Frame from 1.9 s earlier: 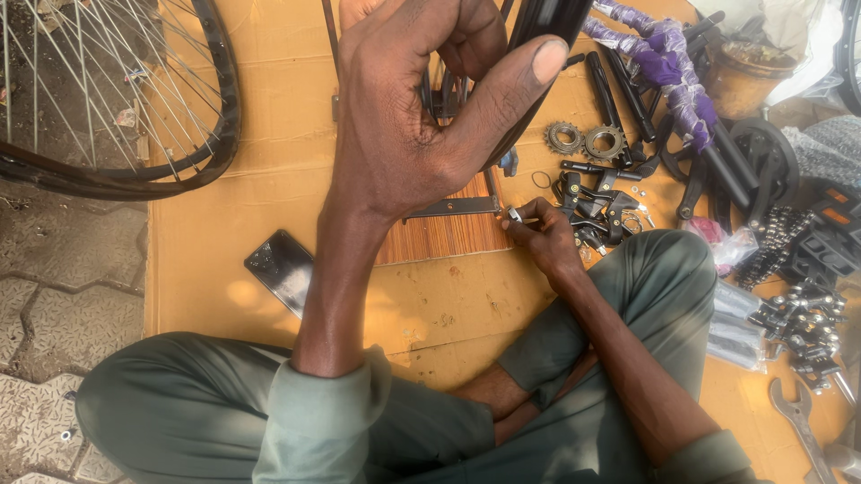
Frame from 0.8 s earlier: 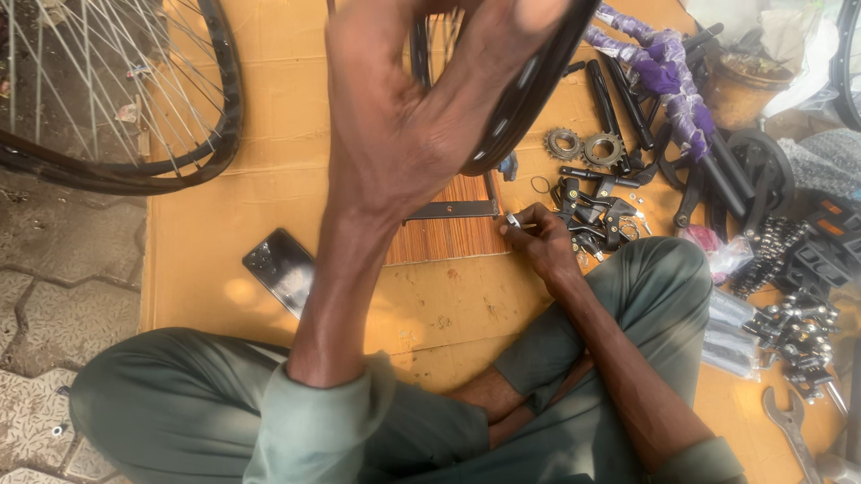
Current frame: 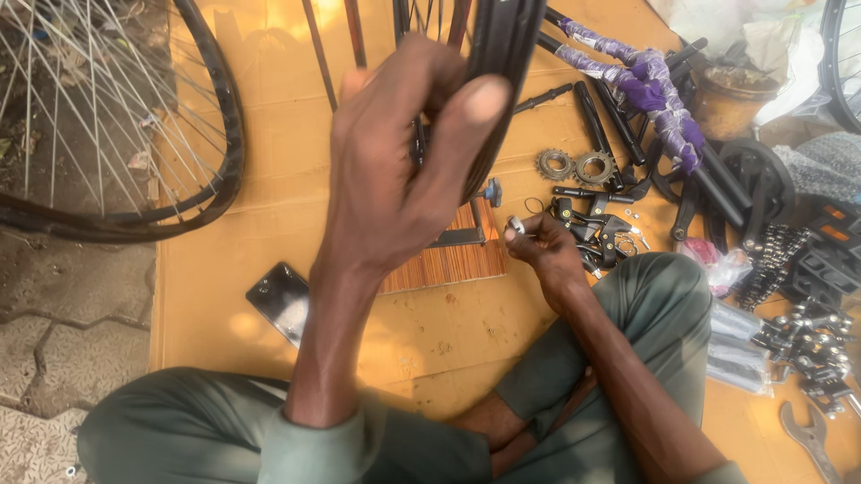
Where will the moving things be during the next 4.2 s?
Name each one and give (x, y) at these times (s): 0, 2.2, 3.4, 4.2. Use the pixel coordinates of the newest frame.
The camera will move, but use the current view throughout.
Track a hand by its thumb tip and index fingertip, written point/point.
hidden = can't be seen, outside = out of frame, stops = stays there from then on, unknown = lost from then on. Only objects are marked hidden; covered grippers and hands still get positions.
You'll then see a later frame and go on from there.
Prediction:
black spoked bicycle wheel: (498, 54) outside outside outside
left hand: (474, 105)/(456, 112) (452, 169)/(448, 129) (472, 103)/(414, 38) (484, 124)/(444, 71)

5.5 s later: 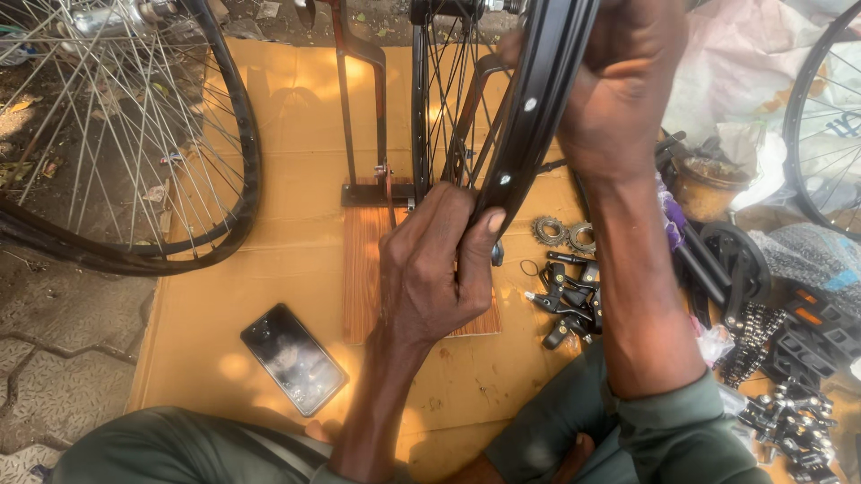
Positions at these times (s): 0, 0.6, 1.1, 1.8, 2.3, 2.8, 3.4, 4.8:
black spoked bicycle wheel: (518, 94) (520, 96) (521, 102) (485, 202) (485, 202) (479, 236) (482, 187) (480, 177)
round silver spoke wrench: hidden hidden hidden (537, 194) (494, 301) (483, 298) (481, 293) (481, 287)
left hand: (494, 203)/(483, 212) (497, 204)/(491, 211) (498, 207)/(486, 224) (385, 211)/(399, 236) (390, 195)/(409, 195) (472, 216)/(461, 202) (503, 196)/(456, 222) (492, 192)/(444, 216)
right hand: (535, 22)/(550, 33) outside/(519, 30) (552, 17)/(546, 21) (531, 201)/(542, 206) (488, 307)/(496, 311) (477, 306)/(487, 309) (476, 303)/(484, 304) (479, 295)/(480, 297)

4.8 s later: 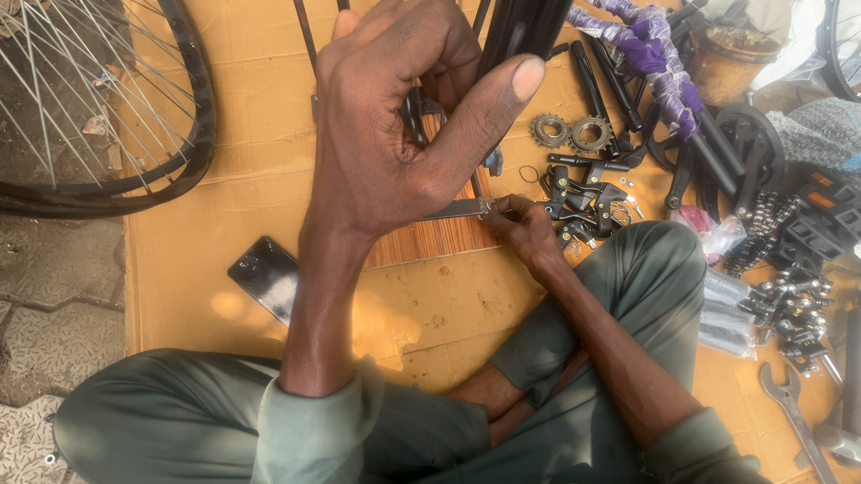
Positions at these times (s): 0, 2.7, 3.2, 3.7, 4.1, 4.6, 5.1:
black spoked bicycle wheel: (511, 34) hidden hidden (529, 6) stops
round silver spoke wrench: (488, 206) hidden hidden (585, 104) (565, 149) (549, 151) (546, 152)

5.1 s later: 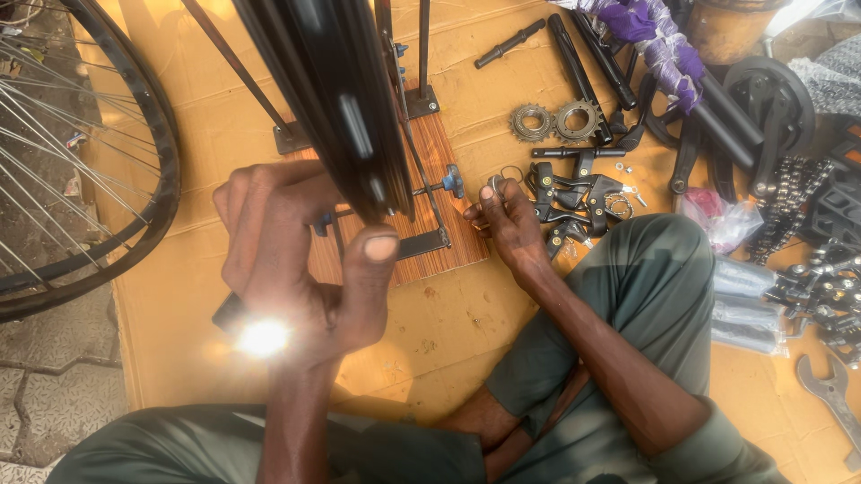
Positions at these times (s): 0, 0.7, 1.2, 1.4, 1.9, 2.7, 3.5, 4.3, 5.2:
black spoked bicycle wheel: (343, 94) (349, 98) (349, 101) (360, 107) (344, 107) (348, 106) (344, 98) (349, 100) (351, 63)
round silver spoke wrench: (495, 184) (497, 173) (503, 159) (506, 154) (510, 177) (503, 178) (497, 179) (495, 182) (502, 167)
left hand: (392, 215)/(352, 197) (400, 215)/(386, 208) (357, 211)/(324, 165) (225, 180)/(230, 97) (275, 142)/(348, 156) (369, 215)/(347, 182) (379, 207)/(343, 184) (396, 211)/(362, 158) (419, 239)/(390, 208)
right hand: (485, 186)/(484, 202) (484, 181)/(480, 190) (498, 168)/(484, 177) (508, 164)/(492, 175) (502, 174)/(495, 190) (493, 176)/(488, 195) (488, 180)/(484, 196) (486, 181)/(486, 203) (487, 197)/(543, 130)

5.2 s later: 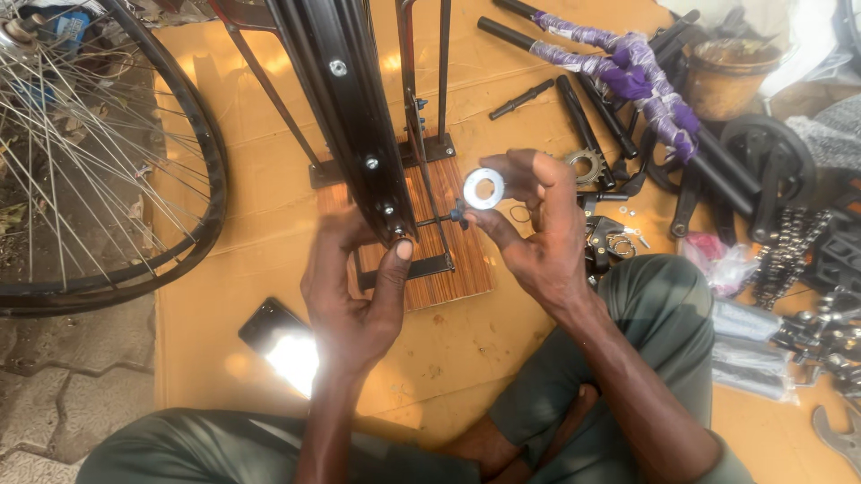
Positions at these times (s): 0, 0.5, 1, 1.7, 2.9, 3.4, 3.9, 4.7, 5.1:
black spoked bicycle wheel: (357, 101) (370, 96) (331, 33) (339, 61) (302, 34) (345, 27) (307, 48) (331, 71) (307, 52)
round silver spoke wrench: (483, 188) (450, 187) hidden hidden hidden hidden hidden hidden (357, 57)
left hand: (406, 240)/(383, 212) (398, 239)/(383, 221) (336, 149)/(212, 37) outside (314, 145)/(271, 83) outside outside outside (335, 178)/(280, 106)
right hand: (472, 215)/(515, 158) (441, 220)/(463, 162) outside outside unknown

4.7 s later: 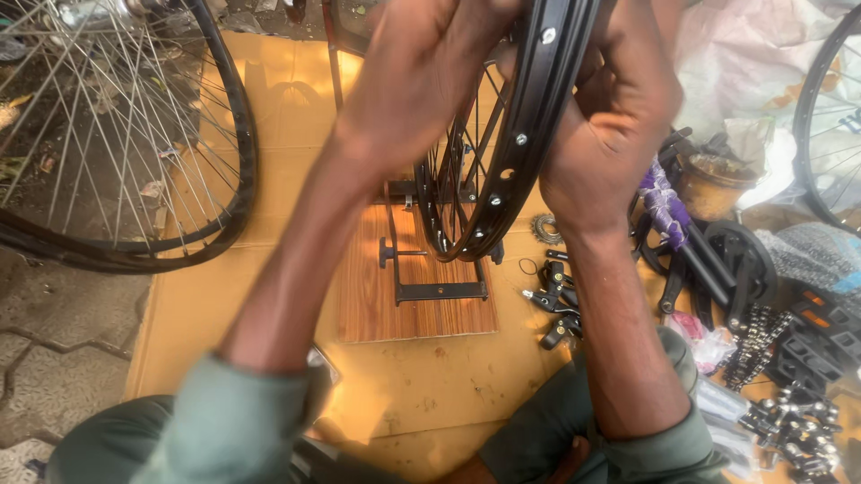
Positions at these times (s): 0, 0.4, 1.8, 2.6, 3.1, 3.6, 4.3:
black spoked bicycle wheel: (511, 114) (506, 97) (515, 115) (528, 156) (515, 130) (504, 150) (492, 180)
round silver spoke wrench: hidden (569, 110) hidden hidden hidden hidden (530, 273)
left hand: (504, 8)/(521, 6) (500, 194)/(485, 131) (469, 125)/(455, 81) unknown
right hand: (535, 50)/(550, 46) (532, 130)/(587, 86) (550, 53)/(575, 43) (542, 40)/(536, 40) (559, 35)/(559, 24) (539, 72)/(554, 58) (517, 281)/(535, 280)

